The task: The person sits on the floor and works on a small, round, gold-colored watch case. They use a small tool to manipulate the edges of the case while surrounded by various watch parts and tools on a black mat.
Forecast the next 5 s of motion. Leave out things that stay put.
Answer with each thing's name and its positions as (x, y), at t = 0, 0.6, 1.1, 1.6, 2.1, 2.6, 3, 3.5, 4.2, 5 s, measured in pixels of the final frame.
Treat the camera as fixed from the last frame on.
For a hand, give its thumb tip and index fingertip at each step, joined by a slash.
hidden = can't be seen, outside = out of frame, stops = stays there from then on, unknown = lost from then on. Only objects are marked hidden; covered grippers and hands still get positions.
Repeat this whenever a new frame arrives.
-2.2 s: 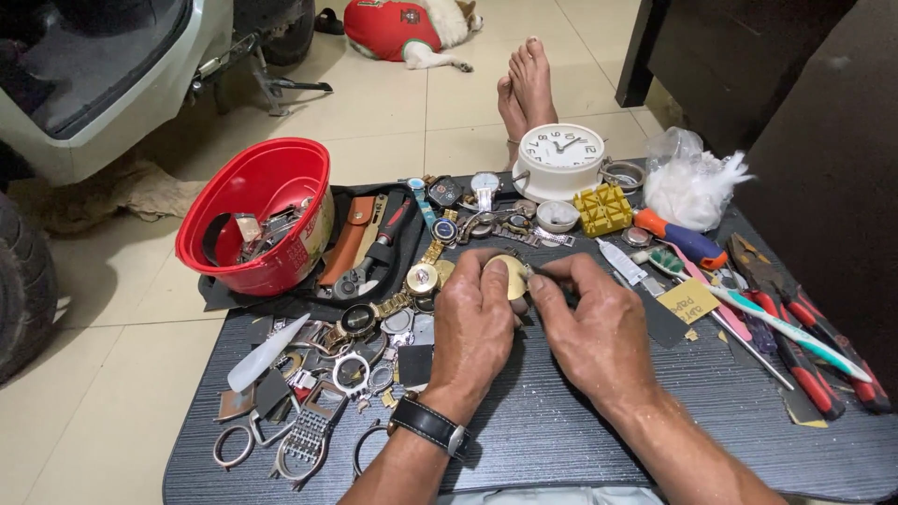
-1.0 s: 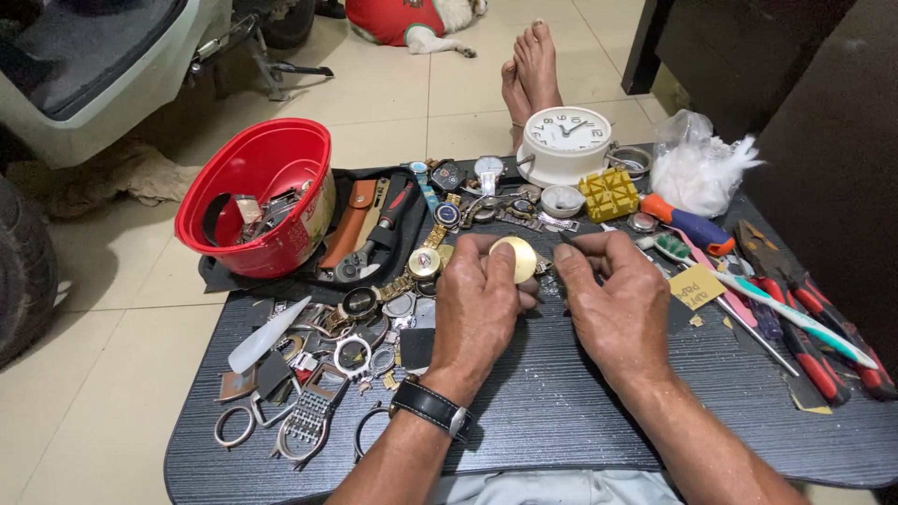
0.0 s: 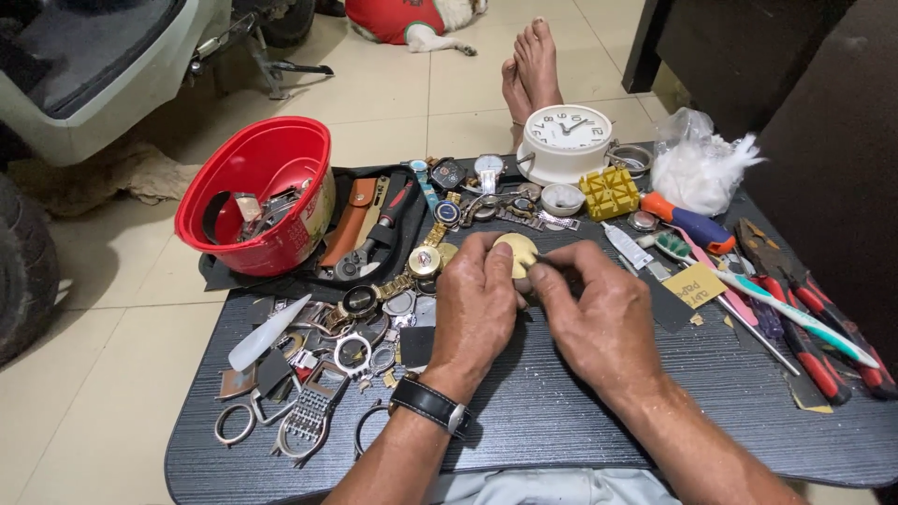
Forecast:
round gold watch case: (515, 255) (522, 263) (526, 268) (527, 268) (531, 270) (513, 258) stops
left hand: (496, 247)/(509, 242) (507, 249)/(522, 246) (513, 254)/(528, 252) (508, 255)/(523, 252) (509, 255)/(526, 256) (495, 254)/(507, 242) stops
right hand: (538, 269)/(545, 265) (549, 257)/(558, 253) (551, 258)/(555, 254) (548, 256)/(556, 253) (551, 256)/(558, 250) (543, 266)/(550, 261) (551, 263)/(559, 256) (546, 267)/(552, 260) stops

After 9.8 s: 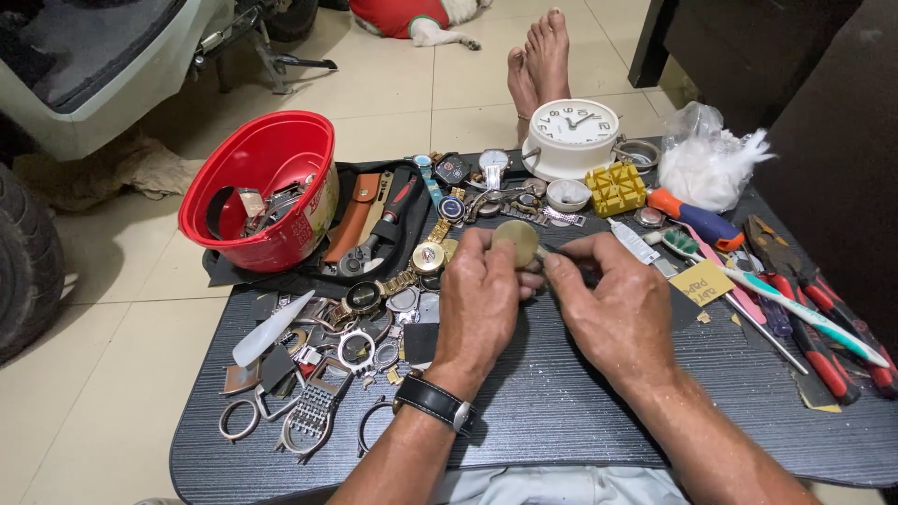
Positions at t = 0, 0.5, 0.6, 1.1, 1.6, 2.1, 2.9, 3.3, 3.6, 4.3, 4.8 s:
round gold watch case: (515, 244) (527, 249) (522, 247) (524, 253) (523, 256) (526, 259) (528, 263) (521, 255) stops
left hand: (500, 245)/(515, 240) (512, 260)/(515, 226) (512, 255)/(512, 227) (512, 261)/(510, 232) (514, 264)/(519, 238) (517, 262)/(524, 249) (523, 261)/(532, 250) (510, 260)/(513, 240) stops
right hand: (555, 259)/(563, 257) (555, 257)/(565, 253) (551, 263)/(559, 259) (549, 257)/(562, 255) (546, 255)/(559, 252) (550, 256)/(561, 251) (554, 250)/(563, 244) (547, 260)/(560, 255) (551, 261)/(556, 254) (542, 274)/(547, 265) (552, 264)/(557, 257)

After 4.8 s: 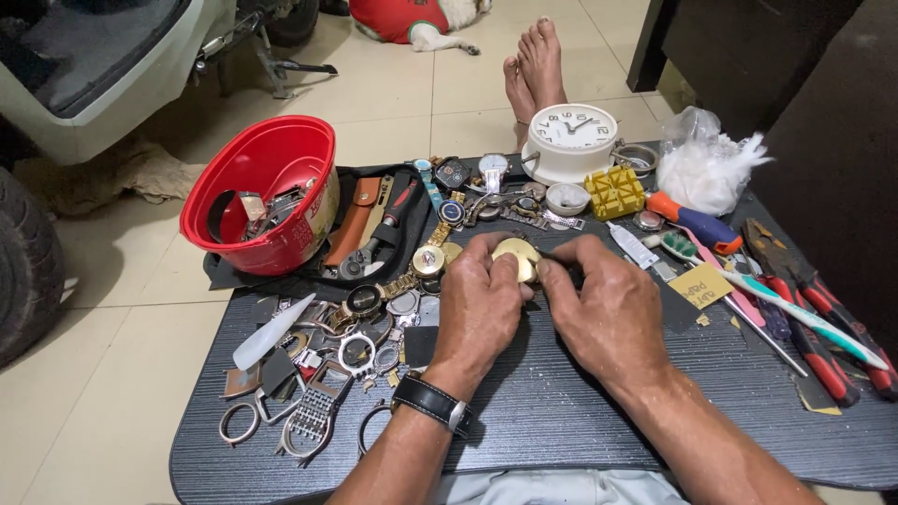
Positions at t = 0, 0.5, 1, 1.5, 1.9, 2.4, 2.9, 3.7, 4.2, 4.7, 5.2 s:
round gold watch case: (515, 260) (513, 258) (516, 261) (520, 261) (523, 262) (524, 264) (524, 267) (532, 268) (531, 268) (528, 265) (518, 254)
left hand: (502, 261)/(506, 240) (501, 259)/(505, 238) (500, 258)/(514, 236) (509, 263)/(512, 245) (501, 266)/(513, 249) (505, 264)/(518, 245) (508, 266)/(522, 246) (525, 261)/(528, 257) (526, 261)/(529, 258) (520, 260)/(529, 255) (506, 262)/(509, 233)

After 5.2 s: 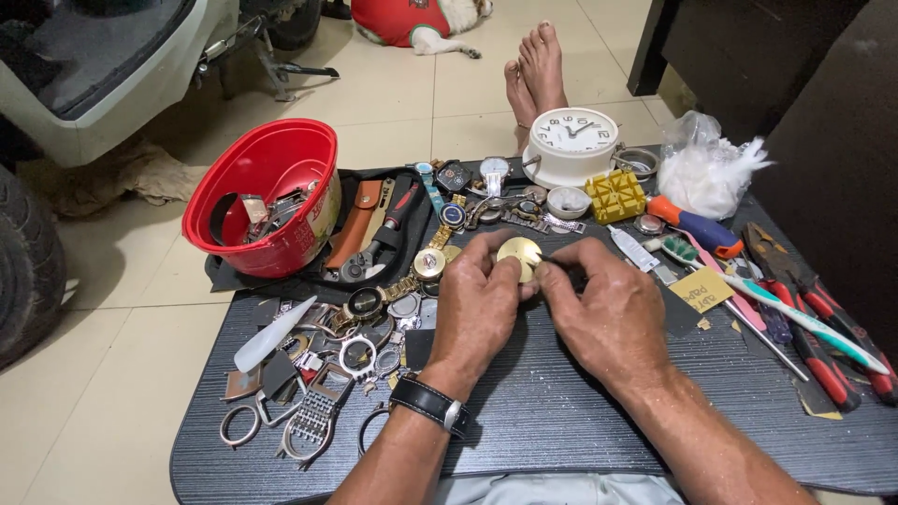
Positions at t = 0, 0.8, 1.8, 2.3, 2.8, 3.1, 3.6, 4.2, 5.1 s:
small dark folded sanding piece: (549, 260) (538, 265) (542, 262) (544, 266) (544, 270) (546, 266) (546, 250) (541, 250) (553, 240)
left hand: (507, 266)/(510, 238) (502, 260)/(504, 234) (502, 264)/(508, 235) (505, 264)/(513, 238) (505, 265)/(511, 239) (503, 264)/(511, 240) (506, 260)/(504, 235) (503, 257)/(503, 234) (499, 250)/(502, 238)
right hand: (548, 269)/(559, 265) (537, 272)/(545, 267) (543, 272)/(552, 264) (544, 277)/(554, 266) (546, 282)/(555, 275) (549, 278)/(556, 270) (548, 259)/(555, 256) (535, 261)/(547, 261) (552, 246)/(560, 252)

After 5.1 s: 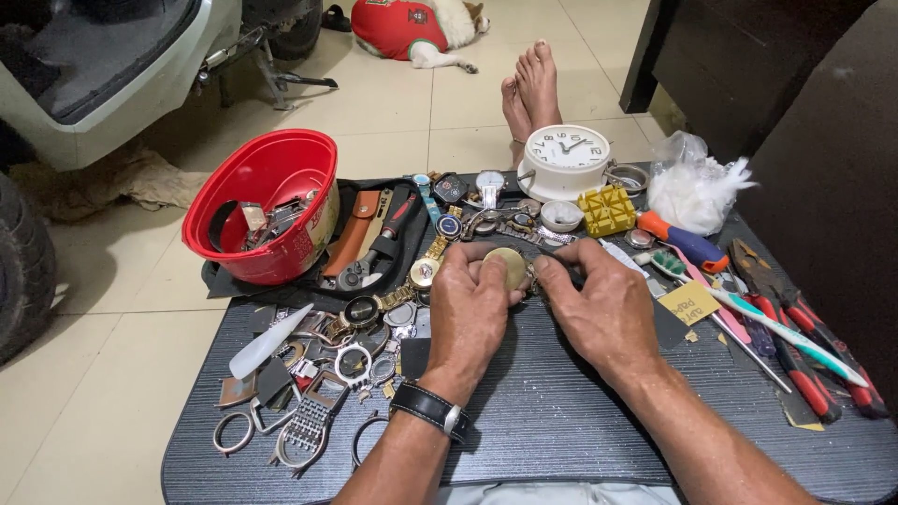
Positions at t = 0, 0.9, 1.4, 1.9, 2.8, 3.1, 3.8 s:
small dark folded sanding piece: (546, 254) (534, 261) stops
right hand: (545, 260)/(553, 266) (535, 266)/(546, 267) (531, 276)/(541, 274) stops

